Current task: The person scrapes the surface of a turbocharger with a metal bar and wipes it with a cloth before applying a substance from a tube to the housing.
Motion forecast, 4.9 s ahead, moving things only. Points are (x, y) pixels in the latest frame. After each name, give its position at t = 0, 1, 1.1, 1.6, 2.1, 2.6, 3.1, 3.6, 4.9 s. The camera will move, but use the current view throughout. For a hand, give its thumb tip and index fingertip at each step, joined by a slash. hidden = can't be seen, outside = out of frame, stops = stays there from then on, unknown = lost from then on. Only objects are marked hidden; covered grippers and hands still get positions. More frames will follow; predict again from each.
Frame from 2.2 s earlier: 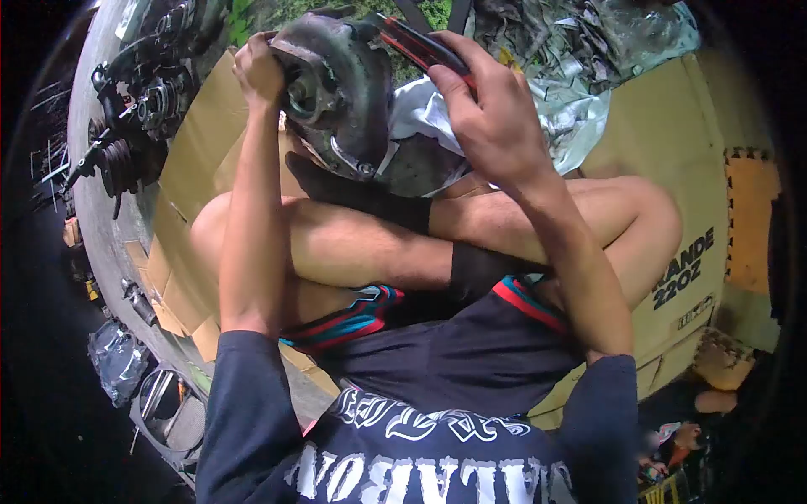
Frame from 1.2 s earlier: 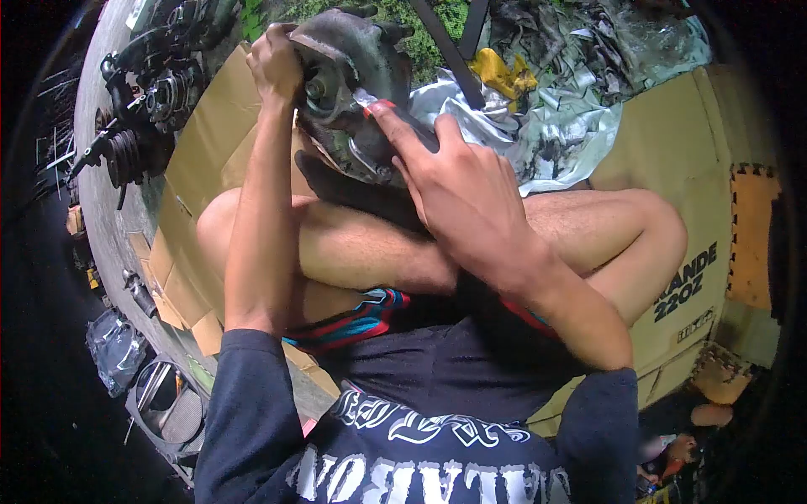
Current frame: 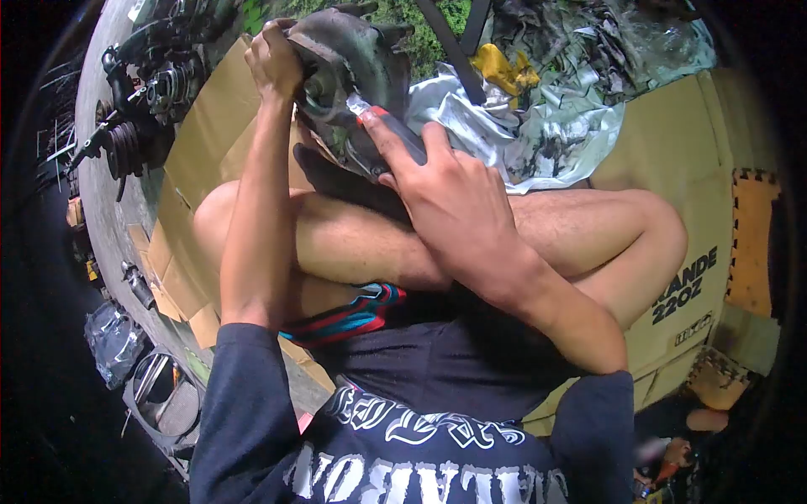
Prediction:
right hand: (393, 178)/(376, 122) (396, 178)/(375, 124) (397, 178)/(376, 126) (400, 177)/(374, 131) (400, 182)/(371, 132) (416, 170)/(374, 133) (399, 180)/(373, 131) (387, 179)/(373, 120) (395, 170)/(376, 115)

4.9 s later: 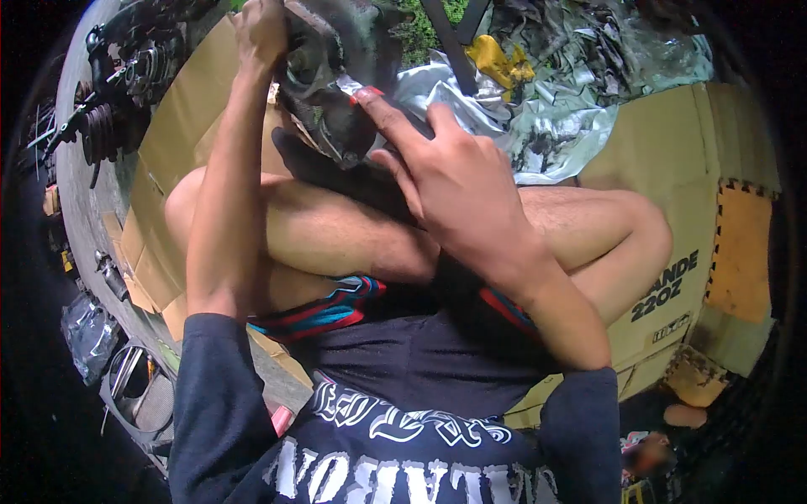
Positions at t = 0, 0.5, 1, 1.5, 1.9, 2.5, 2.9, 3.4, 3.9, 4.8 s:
black and red utility knife: (395, 118) (389, 114) (387, 116) (388, 119) (387, 117) (392, 106) (432, 74) (412, 82) (407, 84) (403, 89)
right hand: (383, 158)/(368, 98) (381, 157)/(358, 96) (378, 157)/(360, 97) (376, 161)/(360, 100) (375, 160)/(361, 96) (371, 148)/(361, 80) (433, 101)/(434, 48) (408, 108)/(409, 51) (397, 108)/(399, 55) (391, 109)/(395, 59)

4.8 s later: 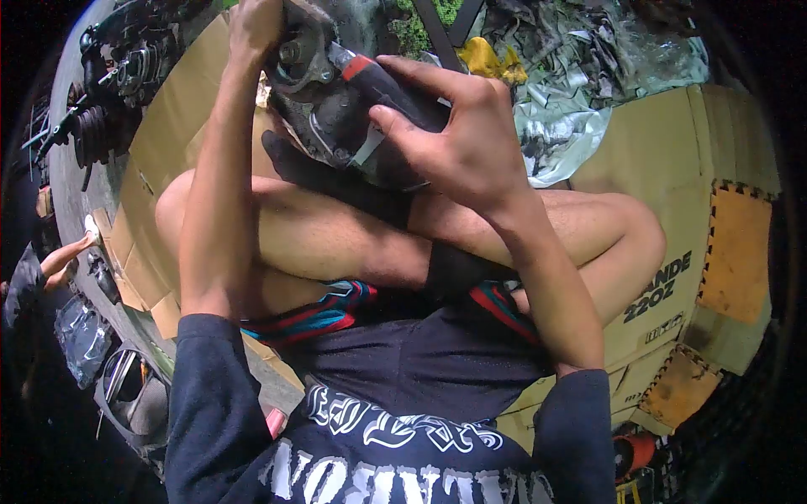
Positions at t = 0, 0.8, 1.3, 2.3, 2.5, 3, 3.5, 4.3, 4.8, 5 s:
black and red utility knife: (393, 93) (411, 73) (401, 74) (398, 70) (409, 82) (412, 78) (406, 76) (412, 72) (412, 78) (397, 80)
right hand: (381, 114)/(386, 63) (406, 92)/(401, 36) (397, 93)/(386, 48) (399, 90)/(394, 46) (405, 97)/(400, 51) (399, 96)/(402, 50) (396, 88)/(403, 47) (403, 83)/(405, 58) (400, 86)/(407, 58) (387, 88)/(399, 53)

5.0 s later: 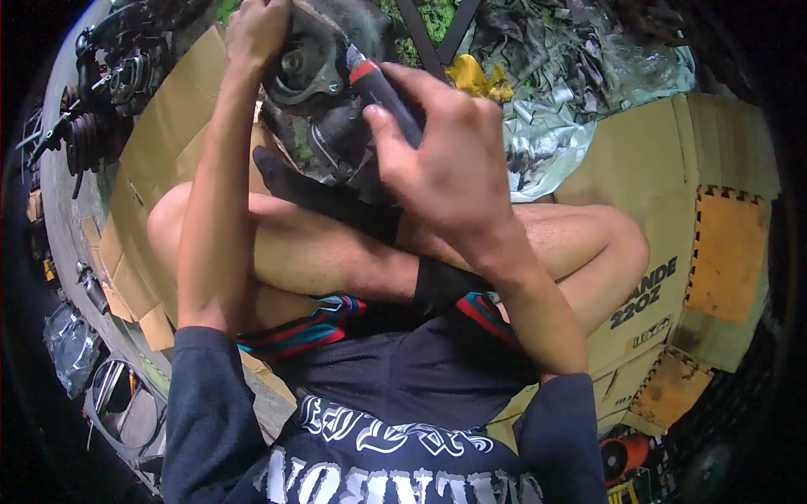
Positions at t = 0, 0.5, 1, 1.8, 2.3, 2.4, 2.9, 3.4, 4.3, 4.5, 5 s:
black and red utility knife: (388, 102) (391, 104) (378, 114) (386, 108) (387, 110) (388, 107) (408, 102) (387, 111) stops
right hand: (378, 110)/(391, 75) (385, 107)/(394, 79) (377, 116)/(382, 87) (380, 111)/(386, 81) (380, 109)/(386, 83) (380, 109)/(387, 81) (409, 119)/(411, 84) (387, 137)/(379, 92) (392, 143)/(382, 99) (389, 141)/(382, 99) (392, 134)/(385, 95)

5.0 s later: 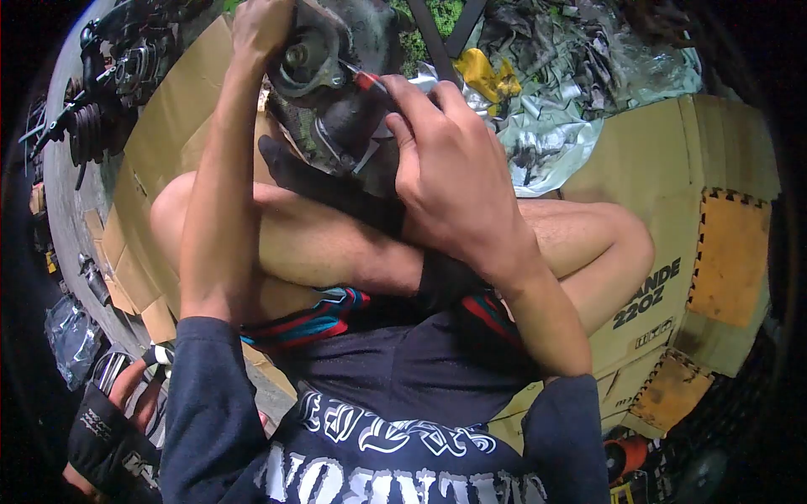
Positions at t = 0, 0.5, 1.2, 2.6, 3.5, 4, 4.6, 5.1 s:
gray metal turbocharger: (333, 73) (337, 70) (334, 71) (336, 71) (355, 62) (350, 65) (329, 72) (318, 79)
black and red utility knife: (397, 101) (401, 89) (400, 88) (460, 59) (508, 64) (527, 60) (507, 47) (483, 31)
left hand: (278, 0)/outside outside outside outside outside outside outside outside
right hand: (402, 123)/(395, 84) (407, 101)/(404, 66) (404, 89)/(400, 82) (475, 51)/(463, 42) (520, 62)/(513, 57) (531, 61)/(530, 52) (505, 56)/(515, 42) (471, 50)/(487, 10)

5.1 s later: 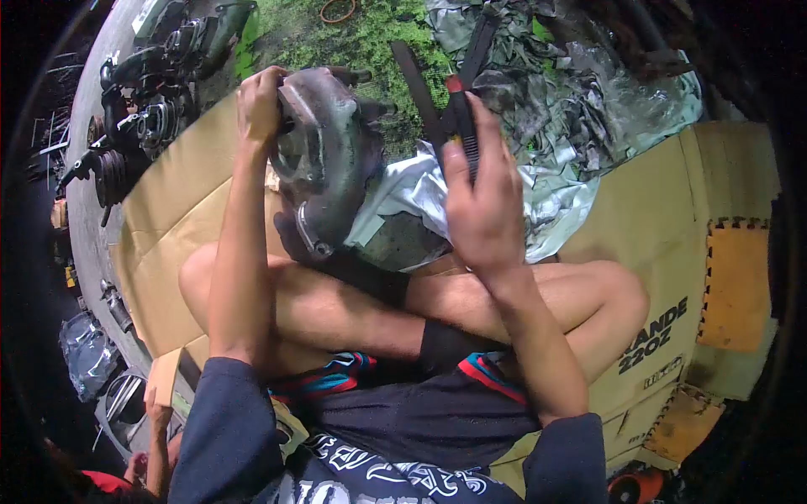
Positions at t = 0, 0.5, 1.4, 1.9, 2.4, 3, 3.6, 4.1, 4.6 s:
black and red utility knife: (464, 123) (344, 219) (346, 223) (374, 192) (360, 214) (378, 198) (383, 198) (381, 195) (399, 175)
left hand: (275, 73)/(283, 70) (276, 74)/(286, 70) (281, 79)/(287, 71) (283, 66)/(286, 69) (287, 63)/(285, 69) stops
right hand: (452, 147)/(469, 98) (343, 264)/(352, 195) (344, 255)/(355, 201) (383, 214)/(385, 169) (372, 213)/(368, 175) (392, 194)/(383, 165) (397, 185)/(380, 163) (395, 186)/(381, 162) (406, 186)/(397, 140)

